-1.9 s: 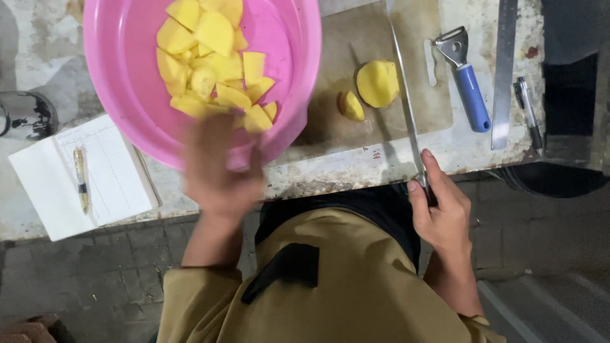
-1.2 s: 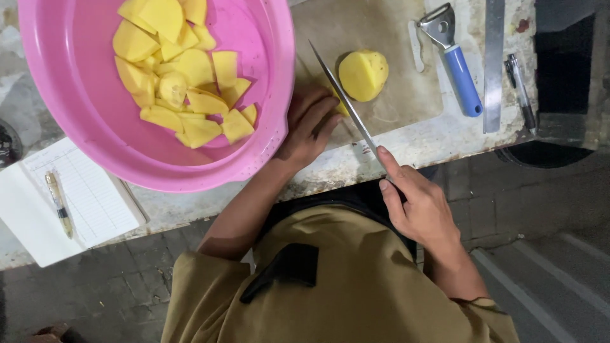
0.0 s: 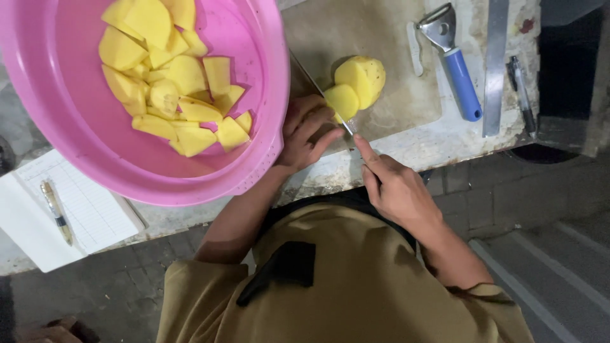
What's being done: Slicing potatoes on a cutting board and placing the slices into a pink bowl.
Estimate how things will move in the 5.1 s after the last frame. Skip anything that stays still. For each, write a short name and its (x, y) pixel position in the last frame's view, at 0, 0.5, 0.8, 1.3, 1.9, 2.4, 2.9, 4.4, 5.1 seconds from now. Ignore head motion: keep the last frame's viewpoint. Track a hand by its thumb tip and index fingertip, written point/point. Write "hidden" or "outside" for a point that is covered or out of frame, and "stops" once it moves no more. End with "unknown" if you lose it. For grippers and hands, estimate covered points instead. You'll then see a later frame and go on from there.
kitchen knife: (336, 114) (360, 118) (340, 120) (358, 124) (354, 124) (340, 125) (337, 126) (414, 130) (402, 135)
small peeled potato wedge: (327, 107) (333, 117) (331, 124) (333, 118) (331, 119) (322, 115) (320, 113) hidden hidden
large peeled potato chunk: (361, 81) (361, 81) (361, 81) (361, 81) (361, 81) (361, 81) (361, 81) (361, 81) (335, 117)
left hand: (339, 131)/(333, 112) (344, 146)/(331, 121) (336, 144)/(336, 128) (334, 138)/(334, 122) (331, 135)/(334, 123) (324, 124)/(330, 119) (323, 120)/(326, 117) (336, 167)/(337, 145) (358, 140)/(326, 95)
right hand: (368, 169)/(355, 138) (384, 182)/(379, 148) (367, 180)/(362, 149) (386, 190)/(384, 157) (385, 188)/(381, 155) (374, 187)/(365, 154) (371, 188)/(361, 155) (416, 184)/(431, 158) (410, 189)/(421, 161)

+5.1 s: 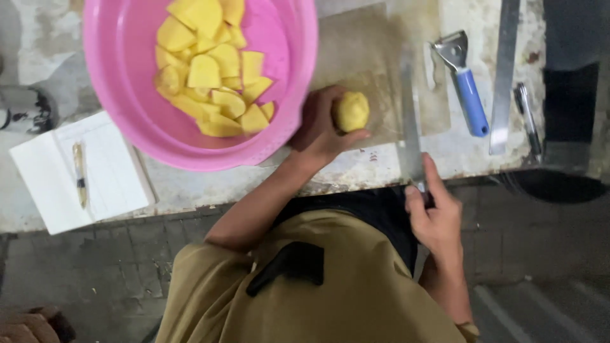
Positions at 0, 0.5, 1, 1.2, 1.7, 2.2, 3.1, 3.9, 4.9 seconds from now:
kitchen knife: (411, 136) (380, 123) (378, 125) (374, 116) (367, 97) (375, 110) (410, 127) (376, 122) (372, 119)
large peeled potato chunk: (351, 111) (364, 111) (365, 102) (363, 97) (363, 100) (353, 118) (353, 118) (369, 98) hidden
broad potato slice: hidden hidden hidden hidden hidden hidden hidden (377, 95) (370, 111)
left hand: (370, 137)/(345, 90) (370, 130)/(363, 100) (370, 131)/(368, 101) (370, 127)/(369, 100) (368, 131)/(366, 104) (380, 181)/(380, 152) (356, 170)/(360, 154) (377, 117)/(371, 99) (384, 177)/(390, 147)
right hand: (414, 190)/(427, 162) (393, 188)/(395, 157) (400, 190)/(395, 153) (395, 181)/(390, 143) (387, 156)/(380, 122) (401, 179)/(388, 159) (414, 191)/(428, 158) (400, 184)/(393, 150) (404, 184)/(386, 166)

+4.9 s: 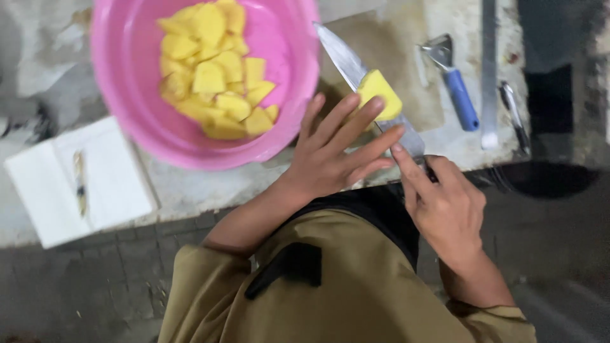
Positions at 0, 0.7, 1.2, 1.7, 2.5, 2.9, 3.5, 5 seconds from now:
kitchen knife: (378, 107) (419, 104) (383, 125) (381, 121) (366, 103) (390, 116) (469, 120) (372, 122)
large peeled potato chunk: hidden (352, 117) (366, 107) (367, 99) (365, 103) (364, 115) (347, 108) (361, 102)
left hand: (394, 158)/(400, 126) (143, 115)/(99, 102) (376, 120)/(374, 107) (376, 108)/(374, 94) (371, 114)/(369, 99) (373, 126)/(376, 105) (395, 104)/(404, 83) (369, 107)/(367, 99)
right hand: (410, 168)/(394, 150) (429, 173)/(440, 149) (404, 183)/(401, 155) (409, 180)/(401, 148) (388, 160)/(384, 126) (409, 173)/(398, 147) (455, 188)/(480, 161) (394, 179)/(386, 145)

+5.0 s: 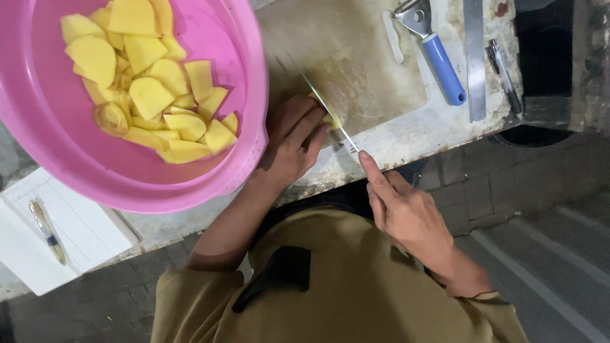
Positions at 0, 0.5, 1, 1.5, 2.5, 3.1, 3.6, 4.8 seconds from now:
kitchen knife: (341, 129) (325, 104) (342, 116) (378, 121) (406, 114) (334, 130) (330, 123) (342, 125)
large peeled potato chunk: (323, 112) (324, 108) hidden hidden (307, 141) (315, 127) (313, 112) hidden
left hand: (332, 123)/(329, 112) (329, 123)/(325, 112) (342, 136)/(349, 111) (352, 123)/(368, 106) (211, 159)/(97, 144) (328, 134)/(324, 122) (325, 126)/(322, 118) (341, 129)/(348, 117)
right hand: (374, 189)/(360, 155) (361, 166)/(347, 133) (378, 172)/(361, 144) (400, 184)/(399, 155) (412, 174)/(427, 143) (366, 192)/(357, 165) (365, 189)/(351, 157) (378, 174)/(358, 152)

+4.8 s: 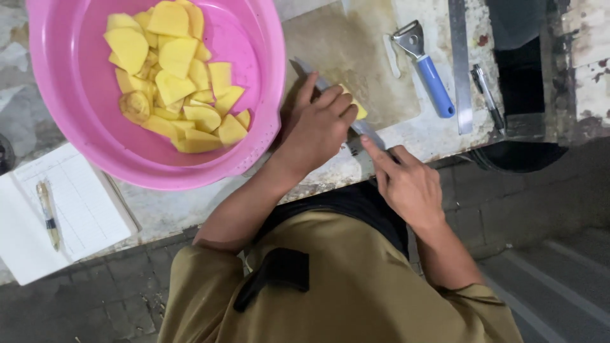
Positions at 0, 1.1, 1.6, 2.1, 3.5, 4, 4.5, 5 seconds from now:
kitchen knife: (348, 116) (372, 104) (343, 129) (337, 122) (373, 136) (355, 140) (339, 131) (336, 132)
large peeled potato chunk: hidden (268, 148) (321, 113) (327, 97) hidden (276, 158) (314, 117) (309, 106)
left hand: (347, 120)/(354, 109) (287, 201)/(295, 199) (331, 129)/(331, 114) (332, 107)/(332, 108) (339, 154)/(348, 147) (213, 184)/(219, 179) (318, 128)/(317, 116) (313, 113)/(313, 109)
right hand: (379, 163)/(362, 141) (385, 166)/(391, 136) (366, 184)/(362, 153) (369, 178)/(356, 147) (397, 195)/(393, 178) (374, 197)/(378, 163) (367, 187)/(360, 156) (368, 186)/(357, 155)

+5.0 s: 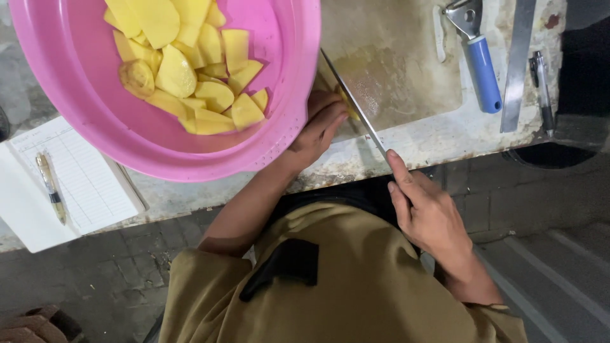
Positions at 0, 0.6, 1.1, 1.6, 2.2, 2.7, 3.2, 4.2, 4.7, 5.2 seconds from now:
kitchen knife: (365, 123) (355, 115) (362, 126) (433, 124) (417, 133) (424, 118) (413, 112) (418, 109) (411, 114) (399, 100)
half-round potato slice: hidden (355, 98) (355, 98) (360, 98) (363, 111) (339, 126) (339, 126) (361, 117) (308, 221) hidden
left hand: (348, 110)/(348, 103) (344, 113)/(348, 99) (351, 125)/(346, 121) (360, 119)/(356, 81) (348, 123)/(355, 116) (268, 173)/(266, 174) (342, 185)/(343, 169) (357, 139)/(359, 98) (314, 201)/(320, 183) (213, 194)/(177, 177)
right hand: (394, 187)/(387, 153) (383, 174)/(374, 141) (383, 186)/(380, 152) (429, 195)/(446, 165) (420, 192)/(442, 155) (422, 179)/(448, 138) (415, 174)/(439, 133) (422, 164)/(438, 135) (416, 162)/(429, 132) (404, 156)/(418, 116)

